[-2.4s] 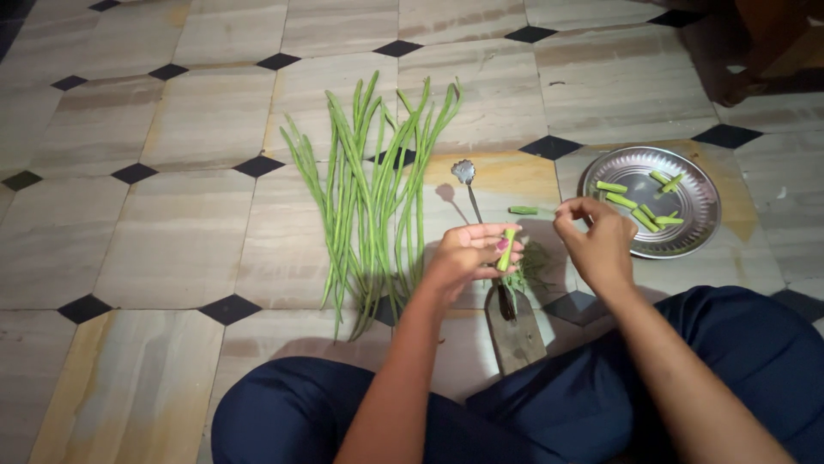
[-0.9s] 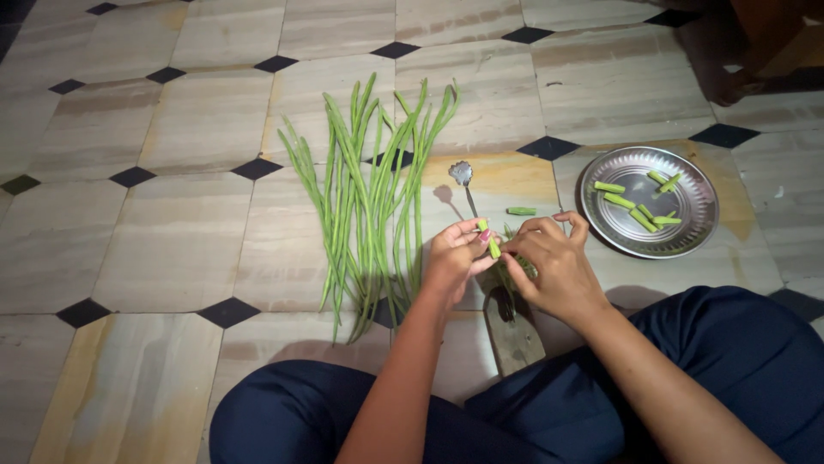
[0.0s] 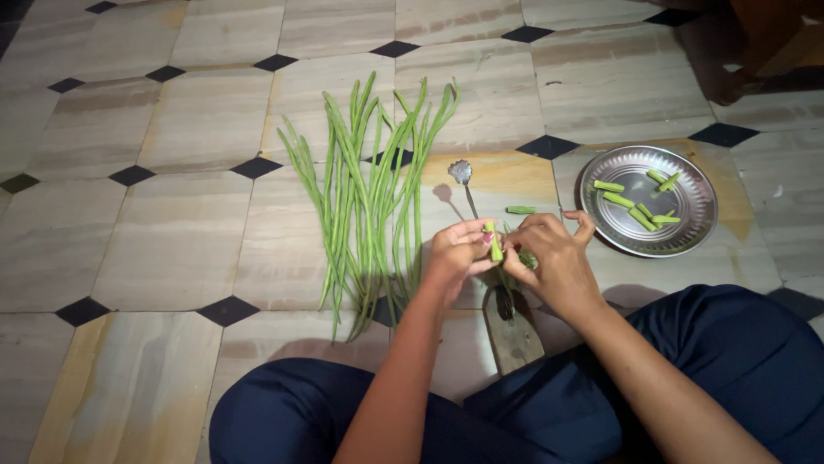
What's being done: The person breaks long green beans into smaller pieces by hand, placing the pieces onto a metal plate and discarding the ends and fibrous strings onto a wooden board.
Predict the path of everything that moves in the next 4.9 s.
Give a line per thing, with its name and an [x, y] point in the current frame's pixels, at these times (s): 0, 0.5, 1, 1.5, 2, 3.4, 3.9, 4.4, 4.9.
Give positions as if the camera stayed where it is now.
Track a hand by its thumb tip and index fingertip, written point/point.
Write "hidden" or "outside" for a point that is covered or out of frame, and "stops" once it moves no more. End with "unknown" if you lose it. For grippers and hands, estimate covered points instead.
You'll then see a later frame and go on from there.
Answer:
short green bean piece: [493, 241] [490, 242] [503, 253] [502, 255] [502, 255] [467, 233] [495, 248] [499, 251] [500, 255]
left hand: [489, 238]/[492, 223] [487, 236]/[491, 224] [502, 250]/[512, 235] [501, 250]/[512, 236] [497, 254]/[505, 237] [462, 231]/[466, 214] [491, 244]/[498, 229] [496, 246]/[504, 231] [499, 246]/[506, 237]
right hand: [505, 256]/[511, 247] [503, 266]/[504, 250] [524, 237]/[531, 229] [533, 237]/[550, 237] [519, 243]/[519, 237] [502, 274]/[507, 264] [512, 249]/[513, 234] [508, 252]/[509, 244] [509, 247]/[515, 235]

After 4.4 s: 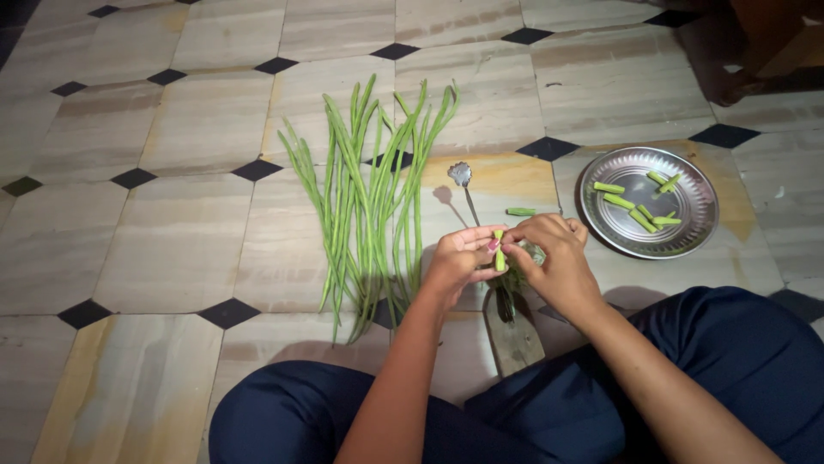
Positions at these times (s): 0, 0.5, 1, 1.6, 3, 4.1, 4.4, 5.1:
short green bean piece: [498, 250] [499, 255] [501, 264] [476, 242] [489, 232] [487, 234] [486, 237] [499, 260]
left hand: [495, 246]/[503, 230] [498, 245]/[506, 236] [502, 255]/[509, 247] [469, 232]/[477, 221] [485, 225]/[482, 217] [482, 227]/[482, 218] [483, 230]/[480, 221] [499, 251]/[507, 243]
right hand: [507, 251]/[508, 244] [508, 247]/[514, 235] [514, 252]/[514, 243] [510, 264]/[504, 257] [507, 253]/[508, 247] [507, 256]/[504, 246] [504, 260]/[505, 249] [538, 230]/[542, 226]

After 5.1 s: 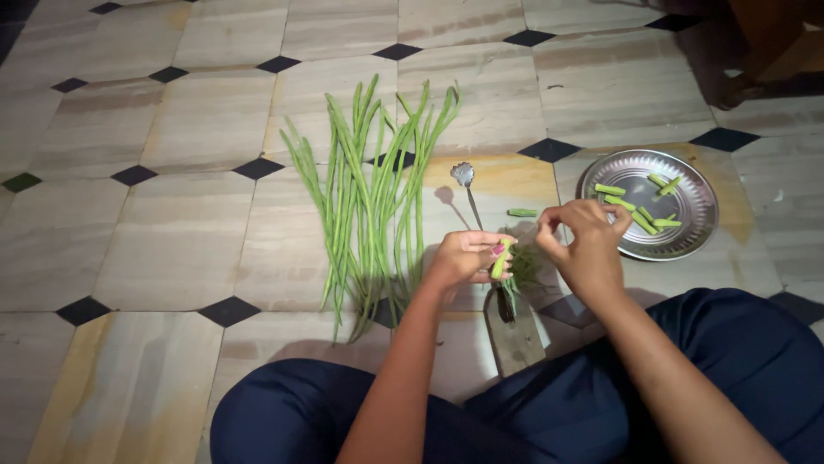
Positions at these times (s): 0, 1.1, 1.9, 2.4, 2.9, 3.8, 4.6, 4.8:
short green bean piece: [501, 259] [499, 258] [502, 266] [460, 229] [481, 230] [492, 237] [495, 241] [497, 244]
left hand: [501, 249]/[509, 242] [499, 247]/[505, 243] [506, 256]/[513, 252] [454, 223]/[460, 210] [473, 225]/[477, 211] [487, 230]/[485, 221] [489, 233]/[497, 223] [492, 233]/[500, 225]
right hand: [540, 229]/[545, 225] [514, 250]/[514, 241] [522, 255]/[515, 248] [521, 264]/[513, 258] [512, 251]/[511, 241] [510, 258]/[511, 249] stops

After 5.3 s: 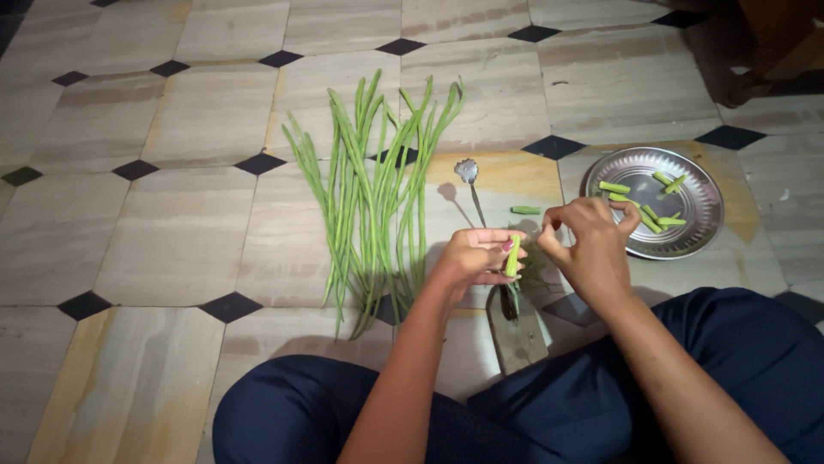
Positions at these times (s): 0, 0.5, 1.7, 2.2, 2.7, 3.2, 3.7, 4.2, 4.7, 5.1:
short green bean piece: [512, 256] [507, 258] [505, 266] [505, 270] [505, 266] [473, 232] [493, 236] [498, 239] [499, 243] [507, 253]
left hand: [511, 244]/[521, 238] [506, 244]/[519, 240] [504, 257]/[513, 252] [507, 261]/[515, 258] [507, 253]/[515, 250] [466, 222]/[473, 212] [488, 224]/[489, 219] [490, 228]/[490, 224] [493, 233]/[499, 227] [505, 239]/[512, 234]
right hand: [542, 232]/[549, 225] [548, 238]/[550, 234] [525, 254]/[519, 239] [529, 262]/[517, 247] [526, 256]/[521, 245] [518, 269]/[521, 256] [513, 258]/[514, 249] [517, 257]/[519, 250] [512, 265]/[515, 250] [518, 250]/[526, 244]

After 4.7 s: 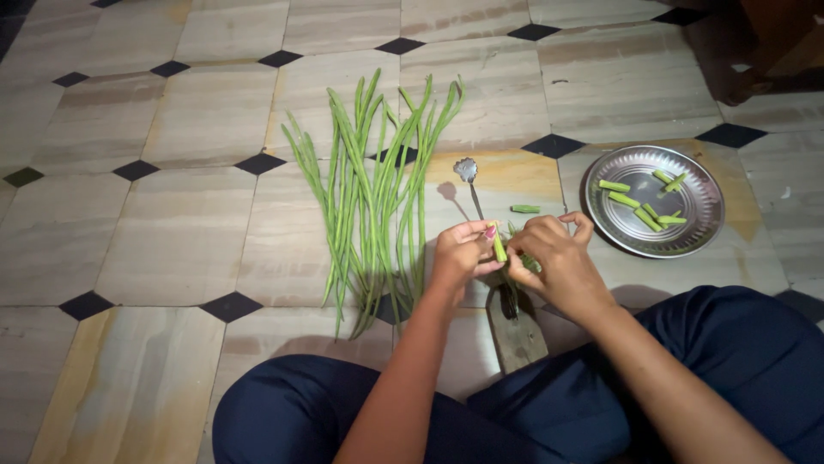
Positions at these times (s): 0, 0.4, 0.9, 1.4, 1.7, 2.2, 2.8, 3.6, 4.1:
short green bean piece: [497, 242] [505, 252] [510, 268] [498, 261] [504, 261] [502, 262] [501, 267] [500, 264] [500, 260]
left hand: [491, 233]/[497, 226] [503, 239]/[510, 234] [514, 257]/[524, 253] [502, 246]/[511, 241] [506, 250]/[511, 245] [504, 251]/[508, 245] [507, 254]/[510, 251] [502, 252]/[504, 245] [502, 246]/[503, 237]
right hand: [509, 264]/[512, 250] [516, 249]/[524, 243] [553, 219]/[562, 212] [525, 244]/[527, 235] [520, 248]/[518, 237] [526, 251]/[518, 239] [526, 263]/[516, 250] [518, 254]/[521, 247] [517, 255]/[521, 244]

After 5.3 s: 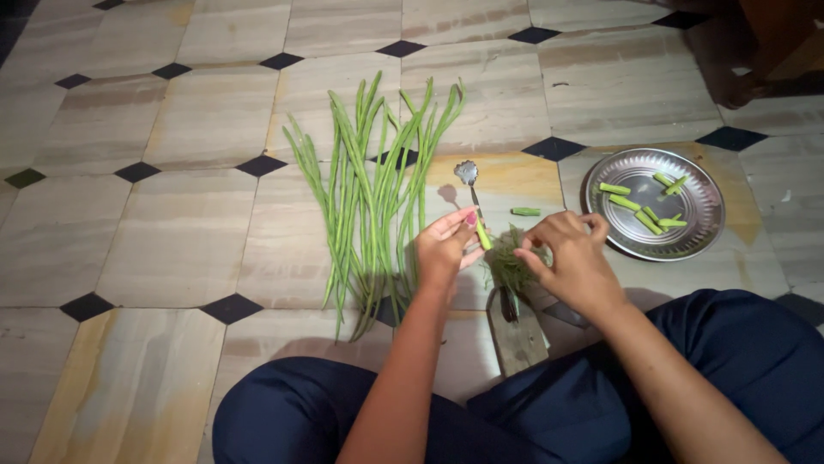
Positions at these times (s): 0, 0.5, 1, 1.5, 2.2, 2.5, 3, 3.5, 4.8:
short green bean piece: [480, 231] [495, 236] [497, 234] [500, 238] [502, 237] [504, 237] [504, 238] [505, 242] [507, 257]
left hand: [472, 219]/[476, 211] [486, 232]/[486, 217] [494, 237]/[489, 215] [499, 240]/[492, 220] [504, 236]/[494, 219] [506, 236]/[498, 219] [507, 238]/[496, 220] [507, 239]/[501, 219] [503, 255]/[508, 232]
right hand: [519, 255]/[531, 247] [514, 254]/[515, 248] [513, 253]/[518, 245] [515, 255]/[517, 243] [519, 259]/[520, 253] [521, 256]/[524, 250] [522, 254]/[523, 249] [519, 260]/[524, 255] [537, 242]/[543, 244]

